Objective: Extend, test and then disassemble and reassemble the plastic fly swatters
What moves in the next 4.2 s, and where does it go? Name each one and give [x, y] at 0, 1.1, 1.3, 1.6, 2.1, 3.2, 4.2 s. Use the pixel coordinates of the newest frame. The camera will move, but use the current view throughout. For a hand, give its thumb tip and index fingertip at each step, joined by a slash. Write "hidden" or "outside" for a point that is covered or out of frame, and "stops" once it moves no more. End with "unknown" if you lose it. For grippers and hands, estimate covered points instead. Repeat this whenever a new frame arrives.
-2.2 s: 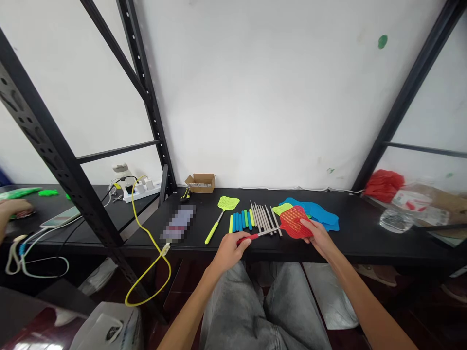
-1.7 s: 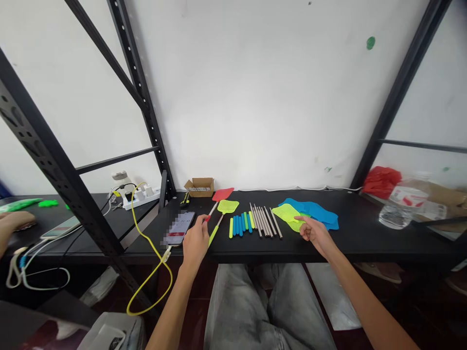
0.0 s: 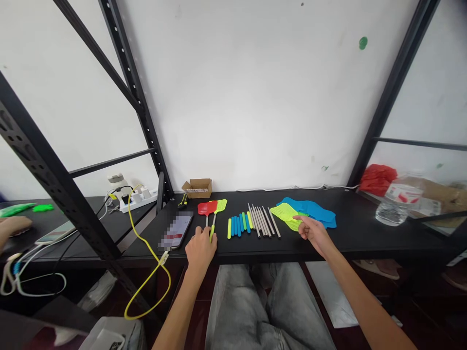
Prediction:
yellow-green swatter handle: [229, 228] [226, 227] [227, 221] [251, 229] [255, 235] [258, 237] [258, 239]
telescopic metal rod: [275, 224] [272, 220] [282, 210] [297, 216] [288, 218] [288, 218] [285, 216]
left hand: [214, 234]/[210, 231] [222, 235]/[225, 226] [220, 229]/[223, 220] [239, 233]/[247, 227] [244, 237]/[252, 234] [252, 245]/[255, 245] [250, 248]/[254, 245]
right hand: [302, 216]/[294, 218] [279, 232]/[287, 238] [284, 220]/[285, 225] [282, 218]/[282, 220] [272, 225]/[271, 226] [273, 225]/[273, 227] [270, 226]/[270, 229]

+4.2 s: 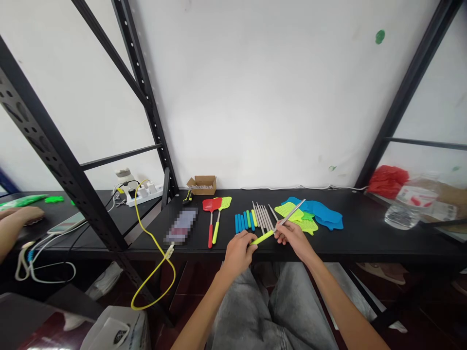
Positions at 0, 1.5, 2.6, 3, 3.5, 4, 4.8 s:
yellow-green swatter handle: [263, 237] [263, 237] [263, 237] [262, 235] [263, 235] [261, 237] [249, 241]
telescopic metal rod: [290, 215] [283, 223] [283, 226] [281, 222] [284, 222] [282, 226] [268, 228]
right hand: [275, 224]/[275, 227] [286, 219]/[279, 219] [285, 220]/[282, 225] [285, 219]/[279, 219] [283, 221]/[284, 229] [282, 222]/[287, 234] [298, 210]/[302, 206]

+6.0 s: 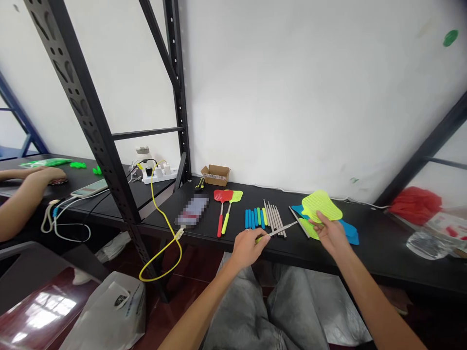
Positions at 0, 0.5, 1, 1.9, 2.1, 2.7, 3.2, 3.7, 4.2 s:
yellow-green swatter handle: [260, 238] [263, 236] [264, 237] [265, 239] [267, 239] [250, 217] [240, 219] stops
telescopic metal rod: [284, 227] [284, 227] [284, 229] [280, 229] [279, 229] [250, 204] [237, 207] stops
yellow-green swatter head: [321, 206] [314, 216] [314, 215] [311, 213] [309, 212] [261, 188] [241, 194] stops
left hand: [268, 236]/[268, 242] [267, 235]/[268, 241] [268, 235]/[267, 242] [267, 235]/[268, 243] [266, 233]/[268, 242] [243, 220]/[248, 213] [234, 222]/[236, 216] [235, 224]/[237, 217] [250, 229]/[252, 220]
right hand: [314, 213]/[317, 211] [309, 221]/[312, 222] [309, 222]/[313, 223] [304, 222]/[304, 223] [300, 222]/[298, 221] [300, 220]/[292, 222] [300, 221]/[291, 223] [299, 221]/[292, 224] [290, 226]/[287, 224]

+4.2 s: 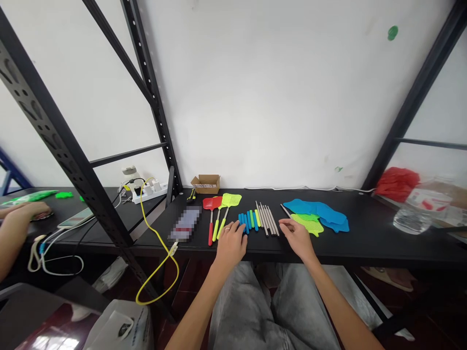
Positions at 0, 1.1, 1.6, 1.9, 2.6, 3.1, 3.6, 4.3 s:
blue swatter handle: [240, 220] [237, 226] [244, 222] [261, 235] [261, 233] [268, 238] stops
telescopic metal rod: [274, 221] [278, 214] [292, 212] [294, 215] [290, 217] [282, 212] [290, 211] [295, 219]
left hand: [244, 234]/[245, 224] [237, 229]/[239, 223] [236, 224]/[239, 219] [248, 228]/[251, 225] [248, 228]/[252, 228] [258, 238]/[260, 236] [262, 246]/[261, 239] [262, 247]/[263, 241]

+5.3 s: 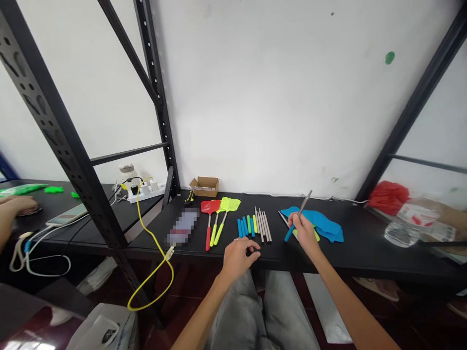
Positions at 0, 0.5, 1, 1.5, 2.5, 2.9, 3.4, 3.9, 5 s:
blue swatter handle: [290, 232] [286, 229] [291, 225] [285, 229] [281, 238] [270, 237] [246, 236] [249, 235] [254, 242]
telescopic metal rod: [302, 207] [291, 207] [300, 206] [297, 207] [283, 213] [281, 211] [258, 212] [261, 215] [271, 224]
blue swatter head: [327, 226] [327, 226] [327, 226] [327, 226] [327, 226] [327, 226] [327, 226] [325, 221] [354, 215]
left hand: [258, 253]/[260, 250] [255, 251]/[260, 250] [256, 248]/[261, 249] [256, 250]/[261, 251] [257, 250]/[260, 252] [261, 247]/[260, 243] [254, 237]/[251, 243] [255, 238]/[251, 245] [256, 243]/[252, 248]
right hand: [295, 215]/[291, 223] [289, 211]/[286, 213] [295, 195]/[292, 208] [293, 192]/[290, 205] [281, 200]/[278, 211] [283, 194]/[276, 207] [285, 195]/[280, 194] [320, 222]/[334, 211] [362, 220]/[360, 225]

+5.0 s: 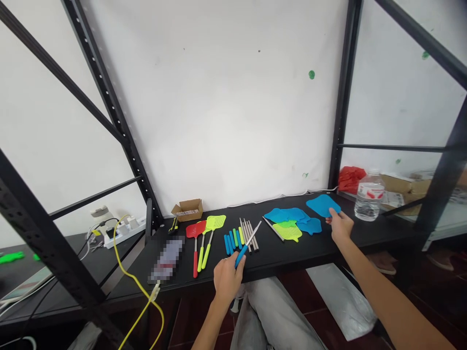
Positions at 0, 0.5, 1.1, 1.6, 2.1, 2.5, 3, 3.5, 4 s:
telescopic metal rod: [254, 232] [254, 234] [260, 240] stops
blue swatter head: [323, 205] [289, 215] [281, 219] stops
right hand: [330, 208]/[332, 212] [282, 216]/[283, 221] [275, 224]/[277, 230] [279, 222]/[280, 232] [278, 223]/[279, 232] stops

